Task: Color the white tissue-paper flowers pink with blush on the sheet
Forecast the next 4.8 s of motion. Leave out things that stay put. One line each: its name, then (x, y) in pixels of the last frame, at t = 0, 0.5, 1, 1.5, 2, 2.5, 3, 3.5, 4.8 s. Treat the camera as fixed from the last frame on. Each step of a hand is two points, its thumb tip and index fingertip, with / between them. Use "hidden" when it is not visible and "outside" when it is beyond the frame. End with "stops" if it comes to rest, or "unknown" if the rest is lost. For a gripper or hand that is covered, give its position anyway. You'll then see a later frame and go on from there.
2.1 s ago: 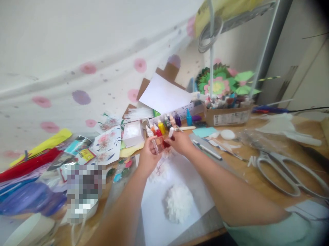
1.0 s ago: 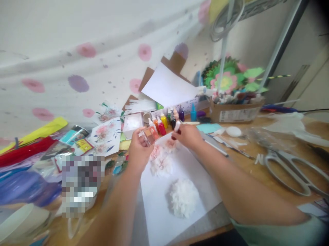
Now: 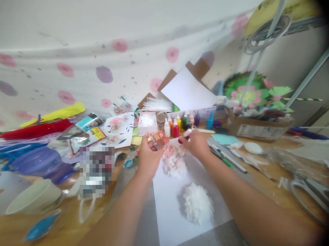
blush palette with clear lid: (157, 141) (156, 140) (160, 142) (180, 137) (181, 140) (179, 141) (178, 140) (178, 139) (174, 137)
white-handled makeup brush: (186, 135) (194, 130) (193, 136) (193, 132) (194, 134) (195, 132) (195, 132) (194, 134) (191, 137)
left hand: (169, 146)/(155, 133) (165, 146)/(153, 133) (171, 148)/(158, 134) (186, 146)/(181, 130) (189, 147)/(183, 133) (187, 148)/(182, 133) (184, 145)/(179, 131) (184, 146)/(179, 131) (179, 143)/(173, 130)
right hand: (179, 141)/(182, 144) (187, 135)/(189, 138) (189, 141)/(190, 143) (189, 135)/(189, 137) (189, 136)/(188, 138) (189, 136)/(186, 136) (187, 137)/(185, 137) (186, 137)/(184, 137) (186, 139)/(187, 143)

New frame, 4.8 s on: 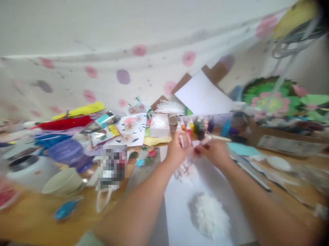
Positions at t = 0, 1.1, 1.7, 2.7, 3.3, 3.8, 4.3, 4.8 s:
blush palette with clear lid: (186, 141) (187, 142) (170, 159) (174, 160) (175, 163) (178, 169) (178, 170) (173, 160)
white-handled makeup brush: (204, 143) (210, 137) (220, 138) (189, 156) (197, 160) (201, 165) (200, 167) (197, 158)
left hand: (191, 147)/(185, 134) (195, 151)/(188, 135) (180, 168)/(169, 148) (180, 168)/(177, 150) (179, 174)/(179, 153) (179, 177)/(181, 155) (180, 177)/(180, 155) (175, 168)/(174, 150)
right hand: (198, 144)/(199, 148) (199, 139)/(198, 141) (204, 142)/(201, 142) (185, 156)/(185, 158) (190, 158)/(185, 158) (187, 162)/(183, 161) (186, 165)/(182, 165) (191, 165)/(191, 168)

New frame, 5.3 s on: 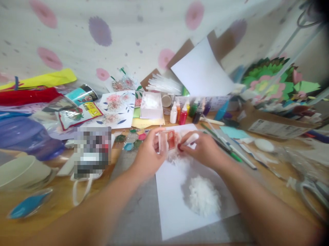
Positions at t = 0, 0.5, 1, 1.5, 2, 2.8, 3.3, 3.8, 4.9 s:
blush palette with clear lid: (167, 141) (166, 141) (160, 138) (160, 139) (159, 139) (167, 149) (166, 145) (164, 144) (159, 139)
white-handled makeup brush: (189, 141) (193, 137) (189, 138) (177, 148) (181, 145) (190, 139) (189, 140) (187, 141) (187, 138)
white paper work sheet: (192, 179) (185, 184) (184, 180) stops
left hand: (169, 149)/(166, 132) (168, 151)/(164, 132) (170, 147)/(159, 131) (168, 150)/(159, 131) (169, 148)/(159, 131) (173, 151)/(171, 139) (171, 147)/(169, 136) (169, 145)/(166, 135) (159, 148)/(159, 129)
right hand: (185, 149)/(184, 150) (180, 144)/(180, 145) (178, 146)/(180, 149) (171, 152)/(173, 153) (177, 149)/(178, 151) (179, 143)/(179, 145) (177, 143)/(176, 146) (177, 142)/(177, 144) (174, 144)/(175, 148)

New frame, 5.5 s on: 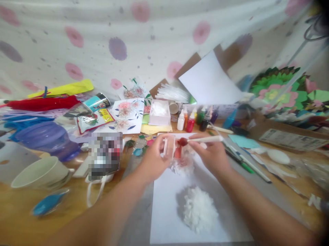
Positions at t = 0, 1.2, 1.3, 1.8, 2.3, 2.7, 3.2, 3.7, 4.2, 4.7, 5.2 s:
white-handled makeup brush: (202, 140) (196, 146) (189, 150) (197, 141) (189, 149) (192, 142) (197, 142) (187, 146) (200, 137) (190, 144) (189, 145)
left hand: (173, 156)/(172, 138) (168, 151)/(168, 135) (168, 151)/(168, 135) (175, 157)/(178, 144) (177, 155)/(177, 142) (178, 155)/(177, 142) (176, 154)/(175, 140) (176, 155)/(176, 141) (173, 157)/(175, 139) (172, 154)/(174, 139) (174, 153)/(173, 138)
right hand: (189, 143)/(188, 144) (184, 152)/(184, 154) (182, 155)/(183, 158) (188, 144)/(187, 147) (184, 149)/(184, 151) (182, 148)/(181, 149) (185, 146)/(183, 149) (184, 149)/(182, 152) (185, 144)/(184, 149) (184, 147)/(185, 151) (184, 148)/(182, 151)

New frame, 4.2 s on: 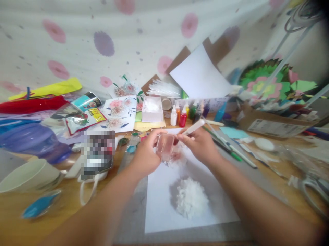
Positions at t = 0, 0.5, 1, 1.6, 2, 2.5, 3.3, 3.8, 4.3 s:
white-handled makeup brush: (190, 130) (181, 138) (180, 138) (177, 141) (179, 139) (180, 134) (191, 129) (180, 137) (195, 129)
left hand: (165, 151)/(166, 133) (164, 148)/(165, 133) (165, 147)/(164, 133) (166, 145)/(163, 133) (166, 143)/(164, 132) unknown
right hand: (176, 138)/(175, 142) (176, 140)/(176, 145) (175, 141)/(174, 145) (173, 145)/(172, 148) (174, 143)/(175, 145) (174, 141)/(174, 144) (177, 137)/(178, 141) (175, 141)/(175, 144) (182, 133)/(179, 136)

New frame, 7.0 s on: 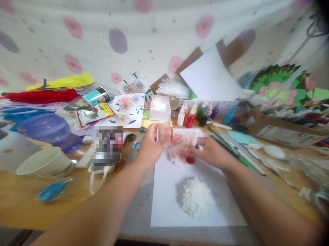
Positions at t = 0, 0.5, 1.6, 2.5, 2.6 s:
white-handled makeup brush: (193, 147) (186, 142) (185, 148) (188, 144) (187, 145)
white paper work sheet: (192, 178) (181, 186) stops
right hand: (184, 149)/(184, 154) (180, 148)/(178, 150) (184, 150)/(183, 155) (180, 145)/(177, 144) (180, 146)/(177, 145)

